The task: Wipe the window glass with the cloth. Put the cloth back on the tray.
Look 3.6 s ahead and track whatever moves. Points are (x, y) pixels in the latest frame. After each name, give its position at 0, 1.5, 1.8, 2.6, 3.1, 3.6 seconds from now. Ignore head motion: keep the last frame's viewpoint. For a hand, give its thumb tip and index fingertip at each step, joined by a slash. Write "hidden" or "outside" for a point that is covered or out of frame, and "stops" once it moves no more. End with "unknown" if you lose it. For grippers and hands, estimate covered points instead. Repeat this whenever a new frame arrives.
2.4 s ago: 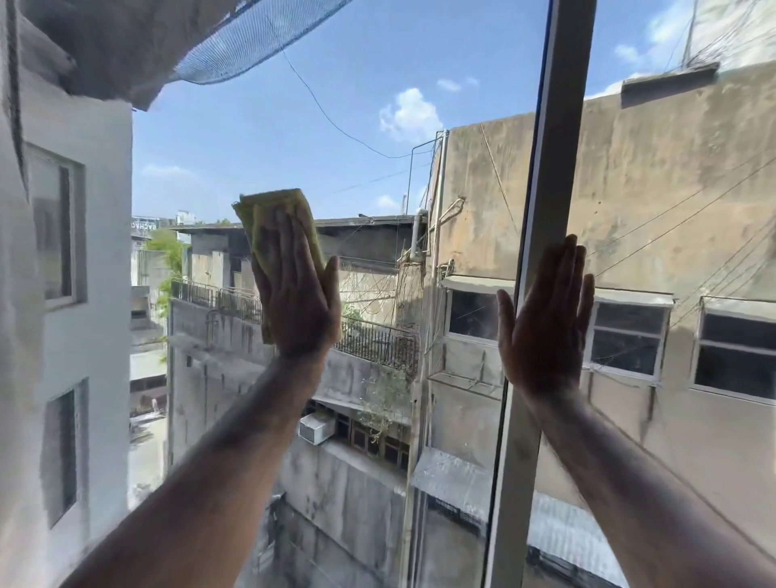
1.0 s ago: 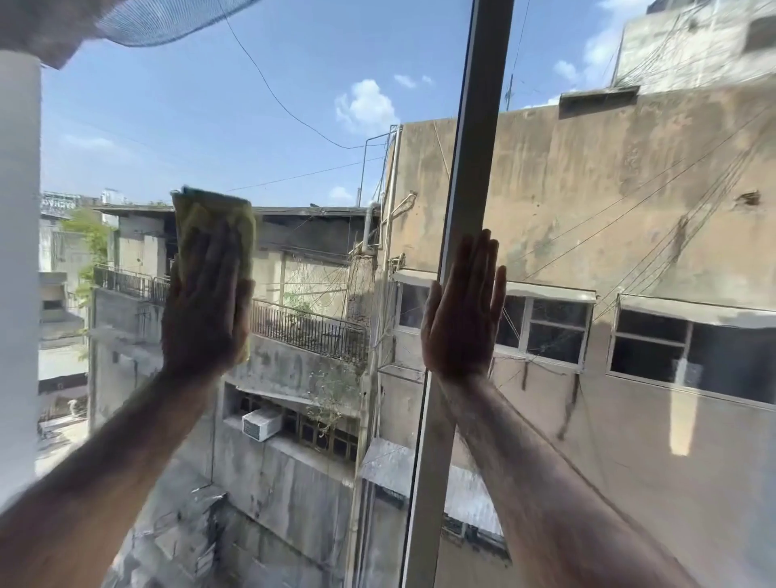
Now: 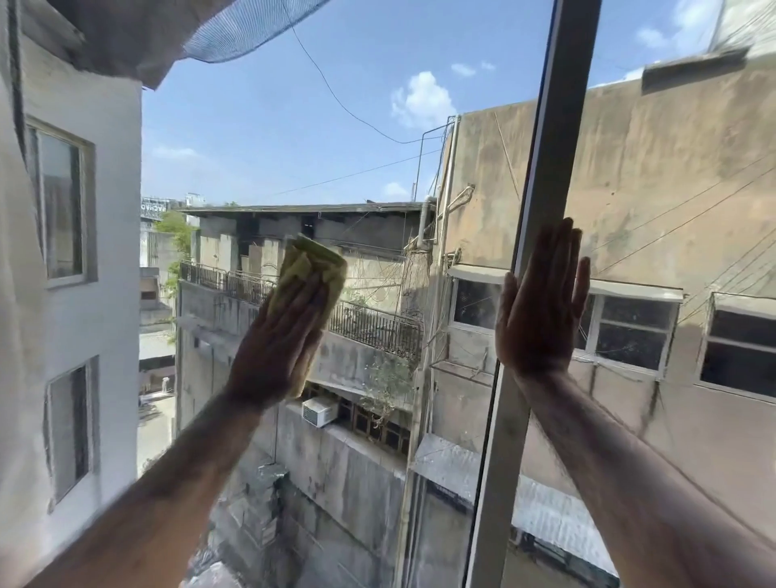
folded green cloth: (303, 301) (375, 215) (376, 261) (379, 285) (376, 309) outside
left hand: (317, 323)/(322, 285) (408, 245)/(389, 199) (399, 283)/(394, 243) (355, 241)/(358, 211) (337, 278)/(321, 270) outside
right hand: (523, 270)/(563, 227) (523, 272)/(561, 227) (522, 271)/(562, 229) (519, 273)/(560, 227) (415, 352)/(420, 348) outside

